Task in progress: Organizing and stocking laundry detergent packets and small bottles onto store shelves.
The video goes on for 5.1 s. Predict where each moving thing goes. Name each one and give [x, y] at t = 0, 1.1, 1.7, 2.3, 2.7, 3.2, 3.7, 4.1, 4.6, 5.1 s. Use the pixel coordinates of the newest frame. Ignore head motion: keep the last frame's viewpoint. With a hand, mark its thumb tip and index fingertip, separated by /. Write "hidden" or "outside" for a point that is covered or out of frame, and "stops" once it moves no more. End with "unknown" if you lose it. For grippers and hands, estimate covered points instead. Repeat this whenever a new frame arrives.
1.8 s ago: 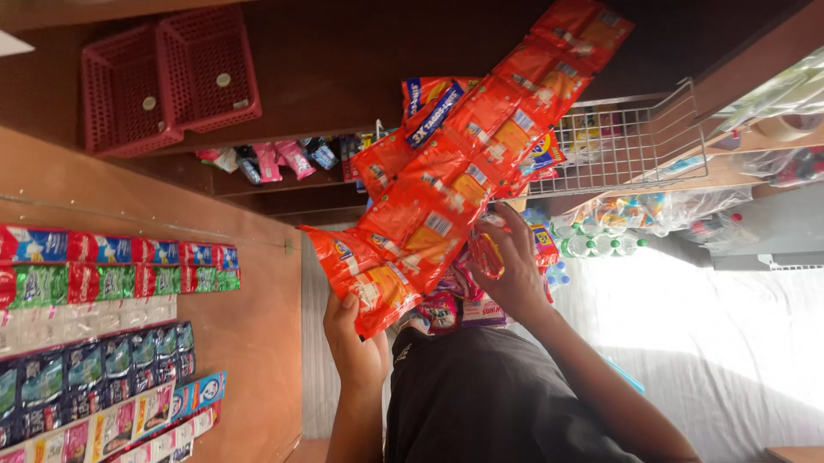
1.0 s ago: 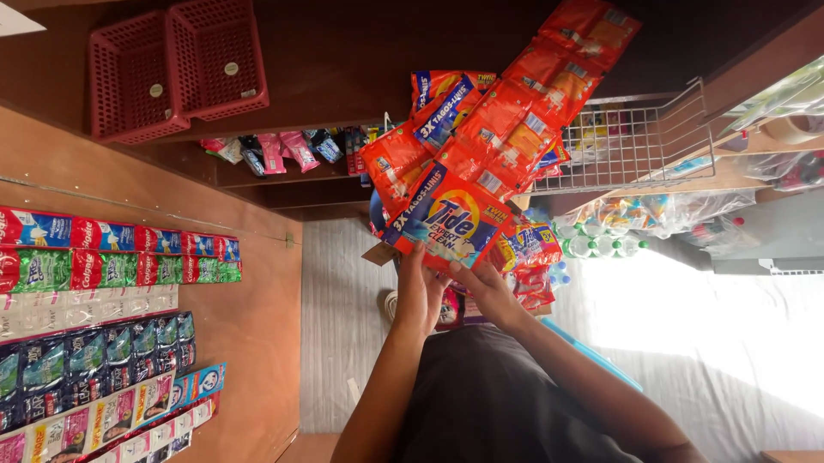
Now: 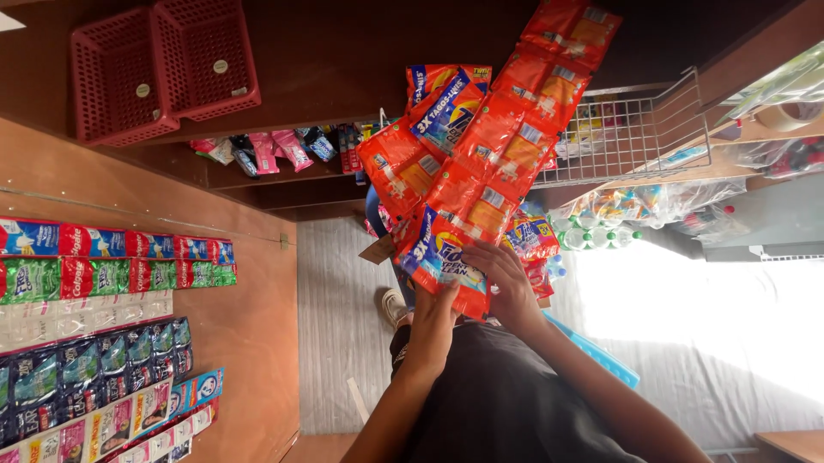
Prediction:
orange Tide detergent sachet strip: [500, 161] [522, 172] [532, 189] [538, 193] [538, 175] [529, 189] [538, 212] [530, 248] [513, 250] [498, 313]
left hand: [445, 283]/[438, 263] [475, 280]/[470, 260] [481, 278]/[476, 260] [476, 300]/[476, 234] [500, 235]/[493, 220] [509, 240]/[500, 218] [517, 270]/[510, 231] [513, 307]/[513, 270] [479, 297]/[477, 267] [450, 245]/[463, 238]
right hand: [470, 284]/[464, 257] [517, 243]/[514, 227] [531, 265]/[530, 241] [541, 259]/[547, 232] [554, 255]/[534, 241] [551, 242]/[537, 232] [589, 257]/[562, 229] [567, 211]/[530, 214] [554, 220]/[539, 208] [527, 333]/[513, 327]

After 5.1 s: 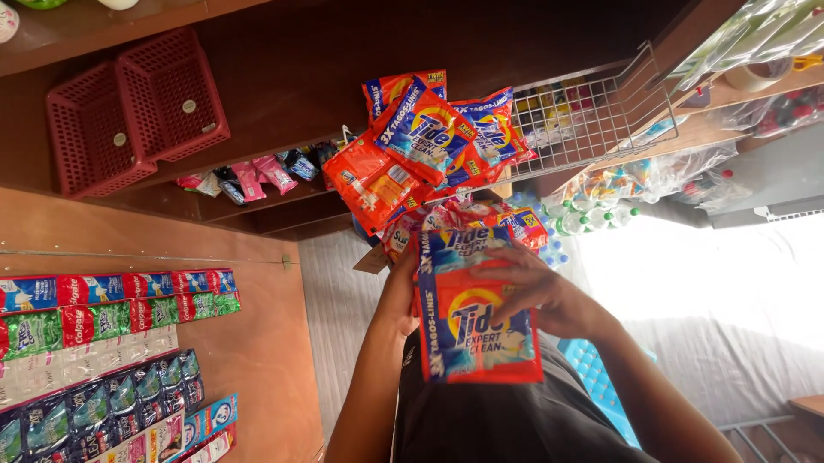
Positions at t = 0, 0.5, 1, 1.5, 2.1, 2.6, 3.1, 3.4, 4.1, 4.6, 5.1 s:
orange Tide detergent sachet strip: [478, 306] [447, 252] [492, 276] [527, 249] [496, 249] [487, 262] [486, 293] [498, 285] [643, 288] [636, 221] [576, 62]
left hand: [424, 246]/[438, 236] [384, 242]/[398, 220] [417, 257]/[404, 227] [473, 318]/[478, 292] [473, 316]/[475, 291] [435, 289]/[436, 251] [419, 280]/[426, 246] [457, 289]/[443, 251] [603, 281]/[582, 257] [637, 263]/[580, 194] [566, 94]/[536, 52]
right hand: [506, 322]/[490, 319] [525, 276]/[512, 241] [543, 271]/[533, 265] [560, 222]/[567, 184] [504, 217]/[492, 219] [511, 260]/[483, 253] [523, 236]/[479, 236] [567, 234]/[514, 231] [689, 280]/[630, 234] [640, 244]/[647, 177] [609, 171]/[636, 124]

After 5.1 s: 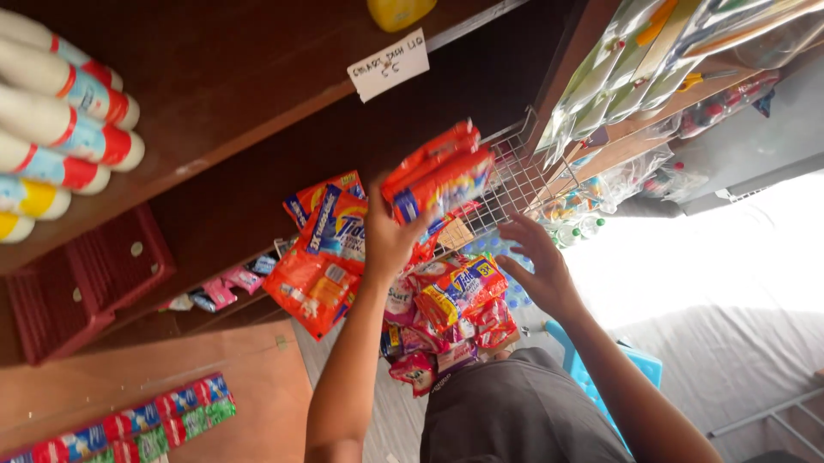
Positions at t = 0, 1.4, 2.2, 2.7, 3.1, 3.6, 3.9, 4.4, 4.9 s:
orange Tide detergent sachet strip: [438, 176] hidden hidden hidden [349, 97] stops
orange Tide detergent sachet strip: [332, 244] [332, 244] [332, 244] [332, 244] [340, 240] [350, 263] [354, 295] [341, 291] [350, 286]
left hand: [435, 208]/[402, 175] [435, 105]/[404, 80] [395, 365]/[386, 353] [341, 313]/[319, 299] [325, 255]/[278, 239] [334, 304]/[329, 275] [341, 382]/[334, 334] [306, 365]/[312, 346] [319, 357]/[306, 353]
right hand: [498, 261]/[512, 213] [484, 288]/[481, 262] [491, 342]/[498, 347] [425, 345]/[432, 344] [397, 351]/[394, 343] [413, 314]/[397, 318] [390, 306]/[369, 306] [355, 339]/[349, 309] [389, 324]/[384, 298]

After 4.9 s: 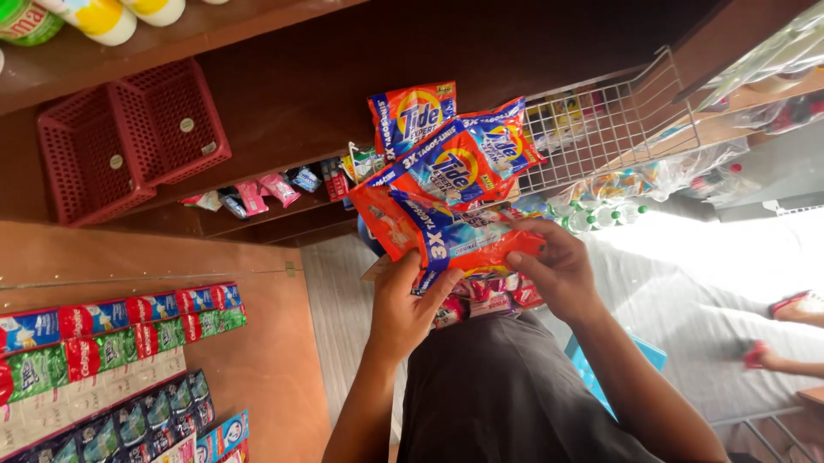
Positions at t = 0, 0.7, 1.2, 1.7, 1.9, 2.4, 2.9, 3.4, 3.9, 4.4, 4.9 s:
orange Tide detergent sachet strip: [457, 212] [478, 209] [481, 207] [484, 211] [515, 213] [530, 209] [529, 190] [505, 224] [492, 235] [477, 257] [460, 244]
left hand: [460, 272]/[441, 266] [491, 253]/[479, 220] [499, 234]/[493, 222] [502, 227]/[491, 210] [498, 236]/[462, 161] [499, 228]/[489, 199] [485, 211]/[487, 190] [465, 222]/[475, 192] [482, 260]/[475, 195] [461, 296]/[450, 218] [442, 279]/[431, 224]
right hand: [514, 256]/[513, 229] [544, 255]/[553, 233] [546, 247]/[550, 228] [499, 266]/[499, 233] [533, 247]/[542, 212] [561, 243]/[581, 207] [543, 244]/[570, 194] [536, 269]/[546, 221] [535, 230]/[538, 185] [492, 271]/[499, 227] [514, 202]/[498, 197]

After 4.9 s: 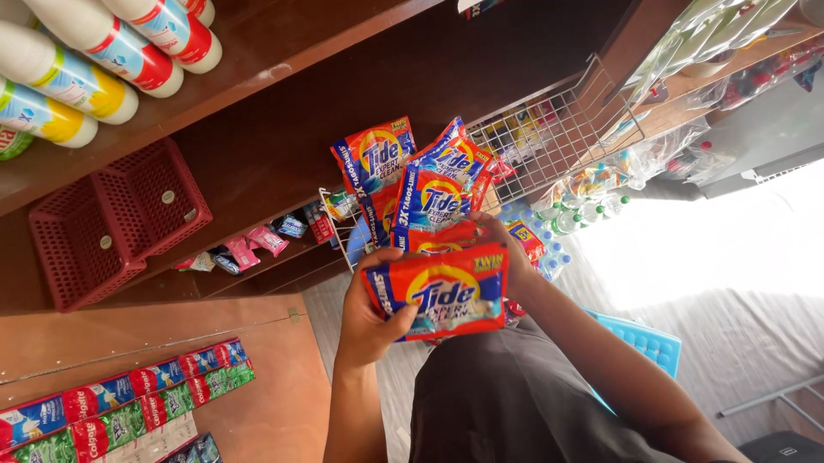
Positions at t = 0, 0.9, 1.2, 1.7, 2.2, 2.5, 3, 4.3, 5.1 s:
orange Tide detergent sachet strip: [440, 268] [451, 251] [455, 253] [467, 275] [475, 288] [466, 292] [478, 320] [482, 322] [474, 296]
left hand: [416, 307]/[397, 256] [437, 281]/[424, 241] [433, 278]/[414, 241] [442, 297]/[400, 232] [466, 297]/[439, 261] [442, 302]/[411, 268] [455, 322]/[436, 294] [460, 325]/[432, 283] [453, 300]/[432, 280]
right hand: [480, 220]/[466, 217] [511, 224]/[480, 206] [482, 271]/[486, 215] [499, 292]/[510, 248] [498, 277]/[520, 222] [543, 236]/[518, 218] [536, 269]/[512, 256] [515, 284]/[508, 270] [562, 325]/[509, 232]

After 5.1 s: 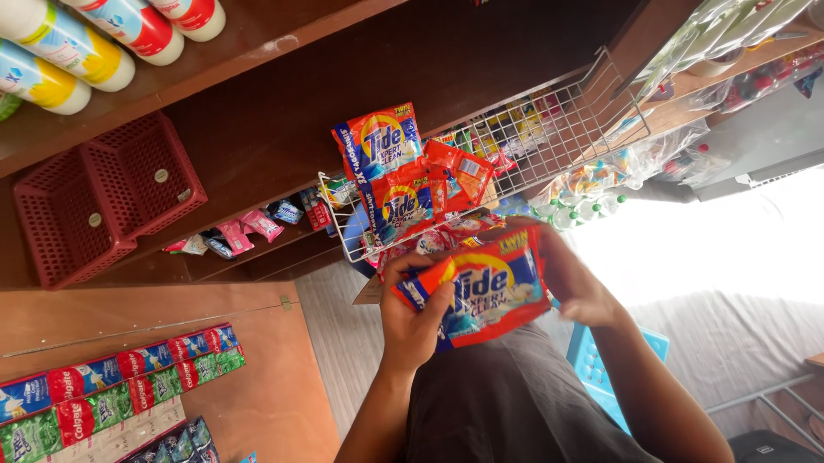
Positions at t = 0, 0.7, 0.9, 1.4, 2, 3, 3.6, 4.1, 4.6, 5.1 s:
orange Tide detergent sachet strip: [474, 286] [467, 268] [466, 265] [444, 247] [494, 277] [493, 318] [486, 236] [507, 274] [504, 269] [494, 238]
left hand: [452, 289]/[431, 268] [440, 261]/[404, 216] [453, 275]/[394, 211] [421, 265]/[411, 234] [488, 302]/[445, 254] [480, 325]/[443, 283] [478, 262]/[411, 221] [503, 286]/[454, 197] [496, 281]/[459, 216] [507, 283]/[489, 247]
right hand: [564, 317]/[512, 221] [514, 319]/[514, 225] [515, 311]/[518, 219] [511, 275]/[523, 208] [591, 235]/[498, 212] [522, 345]/[516, 296] [568, 282]/[507, 224] [545, 274]/[516, 247] [551, 245]/[515, 235] [570, 239]/[515, 218]

